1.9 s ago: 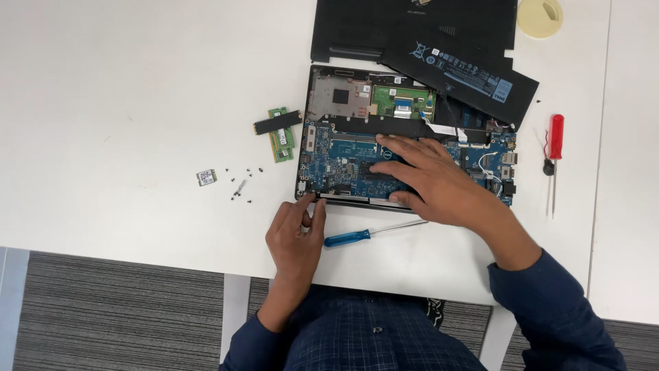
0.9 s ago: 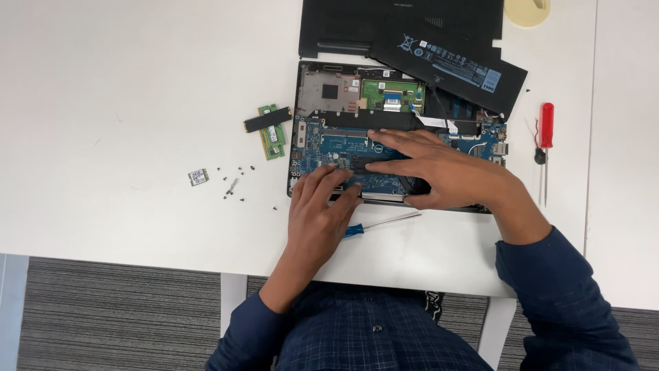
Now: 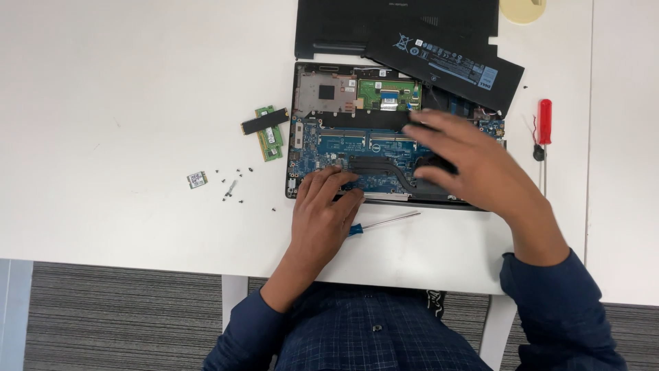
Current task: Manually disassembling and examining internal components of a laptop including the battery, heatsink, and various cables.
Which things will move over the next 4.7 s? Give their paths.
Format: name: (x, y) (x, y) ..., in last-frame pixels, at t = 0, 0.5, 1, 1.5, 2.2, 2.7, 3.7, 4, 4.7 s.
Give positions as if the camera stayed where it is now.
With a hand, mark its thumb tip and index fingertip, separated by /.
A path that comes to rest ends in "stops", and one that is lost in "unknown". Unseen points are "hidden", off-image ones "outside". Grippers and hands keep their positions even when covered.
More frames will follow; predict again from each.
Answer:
long silver and black metal bracket: (368, 196) (359, 194) (359, 194) (359, 194) (360, 194) (364, 194) (369, 175) (368, 179) (388, 177)
left hand: (357, 200)/(358, 195) (279, 158)/(277, 141) (290, 159)/(285, 147) (297, 172)/(288, 154) (319, 193)/(322, 187) (330, 196)/(332, 191) (370, 197)/(373, 198) (374, 199)/(377, 197) (364, 205)/(364, 197)
right hand: (415, 178)/(407, 131) (501, 160)/(508, 143) (498, 164)/(504, 148) (498, 166)/(507, 148) (401, 204)/(404, 195) (399, 200)/(401, 191) (381, 204)/(376, 185) (383, 201)/(380, 187) (403, 201)/(398, 181)

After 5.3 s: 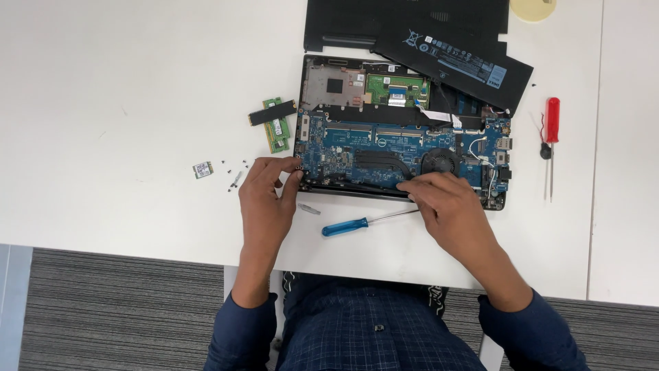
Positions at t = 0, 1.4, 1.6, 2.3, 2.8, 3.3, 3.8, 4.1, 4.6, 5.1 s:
long silver and black metal bracket: (362, 187) (368, 194) (368, 195) (368, 190) (370, 189) (372, 194) (372, 190) (372, 191) (375, 196) (367, 200)
left hand: (298, 173)/(297, 160) (324, 200)/(327, 191) (324, 198)/(326, 189) (326, 184)/(325, 179) (327, 182)/(325, 178) (328, 194)/(328, 191) (330, 182)/(329, 181) (334, 185)/(330, 182) (375, 205)/(374, 194) (344, 203)/(348, 196)
right hand: (417, 199)/(403, 186) (402, 210)/(393, 199) (408, 207)/(400, 197) (417, 199)/(403, 184) (411, 196)/(402, 183) (416, 207)/(408, 196) (414, 200)/(408, 187) (411, 199)/(415, 188) (404, 207)/(407, 197) (385, 208)/(380, 198)

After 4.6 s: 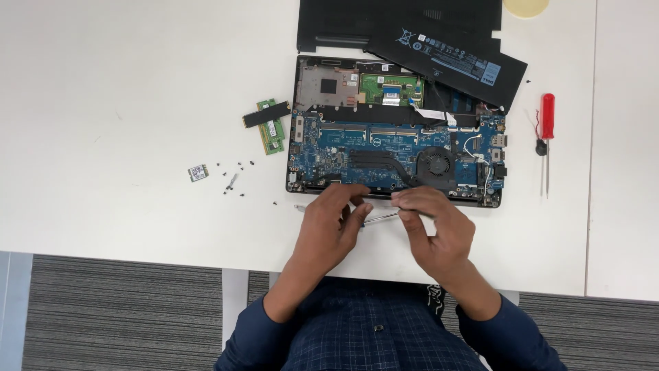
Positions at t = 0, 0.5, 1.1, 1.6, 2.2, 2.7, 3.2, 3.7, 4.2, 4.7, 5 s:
long silver and black metal bracket: (371, 198) (363, 201) (367, 191) (368, 192) (369, 192) (375, 191) (384, 193) (403, 180) (372, 200) (374, 200) (386, 182)
left hand: (370, 206)/(370, 196) (340, 204)/(344, 198) (326, 197)/(335, 190) (328, 194)/(327, 189) (330, 195)/(328, 193) (324, 196)/(331, 192) (338, 199)/(343, 189) (393, 227)/(387, 219) (348, 191)/(345, 174) (337, 193)/(336, 187) (346, 189)/(347, 172)
right hand: (399, 208)/(402, 198) (381, 209)/(376, 199) (411, 204)/(405, 190) (409, 202)/(409, 193) (410, 204)/(409, 193) (415, 206)/(417, 194) (429, 196)/(436, 183) (398, 201)/(393, 183) (388, 216)/(391, 209) (421, 196)/(409, 192) (419, 195)/(420, 184)

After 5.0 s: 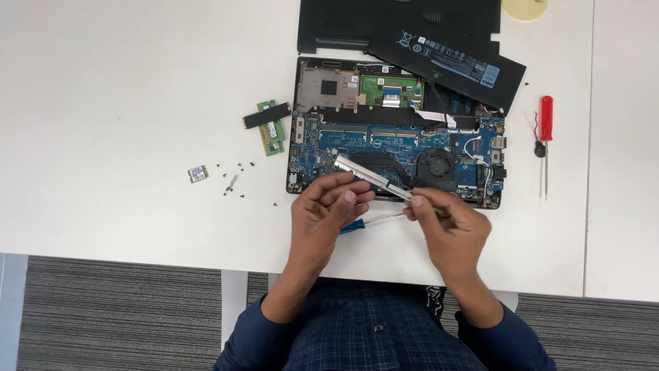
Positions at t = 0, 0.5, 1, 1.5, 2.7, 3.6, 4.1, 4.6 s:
long silver and black metal bracket: (387, 184) (375, 186) (386, 200) (376, 196) stops
left hand: (347, 192)/(349, 175) (364, 193)/(372, 181) (354, 196)/(363, 184) (340, 197)/(345, 186) (331, 204)/(349, 190) (344, 202)/(350, 197) (335, 211)/(350, 193) (339, 210)/(351, 194)
right hand: (421, 198)/(421, 187) (391, 215)/(390, 205) (414, 199)/(419, 185) (408, 206)/(410, 193) (409, 203)/(412, 196) (405, 202)/(412, 196) (409, 207)/(408, 197) (412, 201)/(410, 195)

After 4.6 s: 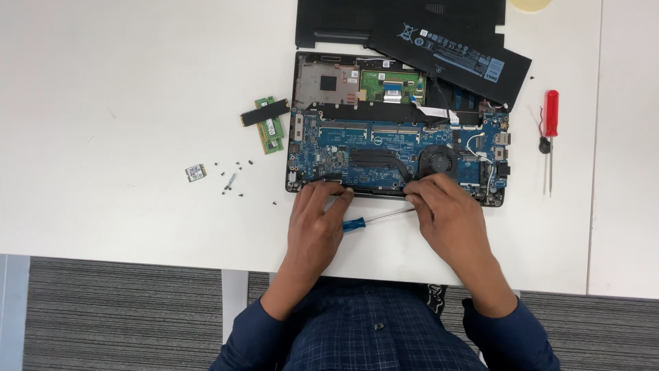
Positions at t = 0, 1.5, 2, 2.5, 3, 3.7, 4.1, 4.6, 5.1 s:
long silver and black metal bracket: (374, 194) (378, 198) (378, 196) (390, 204) (391, 191) (375, 192) stops
left hand: (337, 208)/(349, 191) (354, 196)/(359, 185) (350, 197)/(357, 187) (357, 202)/(362, 199) (340, 186)/(346, 182) (335, 191)/(337, 184) (337, 186)/(336, 181) (336, 196)/(340, 190) (337, 192)/(337, 184)
right hand: (410, 198)/(408, 191) (417, 197)/(407, 190) (414, 198)/(405, 188) (415, 218)/(418, 211) (433, 201)/(434, 193) (413, 197)/(412, 188) (417, 192)/(414, 183) (415, 200)/(409, 190) (421, 194)/(413, 185)

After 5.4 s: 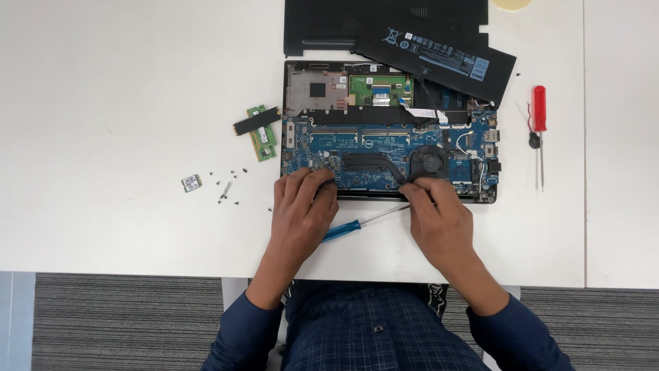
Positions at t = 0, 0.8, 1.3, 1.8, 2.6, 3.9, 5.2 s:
left hand: (333, 195)/(333, 186) (335, 206)/(336, 197) (342, 200)/(340, 191) (347, 197)/(345, 188) (332, 202)/(328, 186) (302, 192)/(296, 182) (335, 199)/(337, 196)
right hand: (418, 194)/(408, 185) (411, 201)/(406, 191) (409, 199)/(411, 190) (410, 199)/(410, 191) (410, 197)/(410, 190) (410, 193)/(412, 187) (404, 202)/(402, 190)

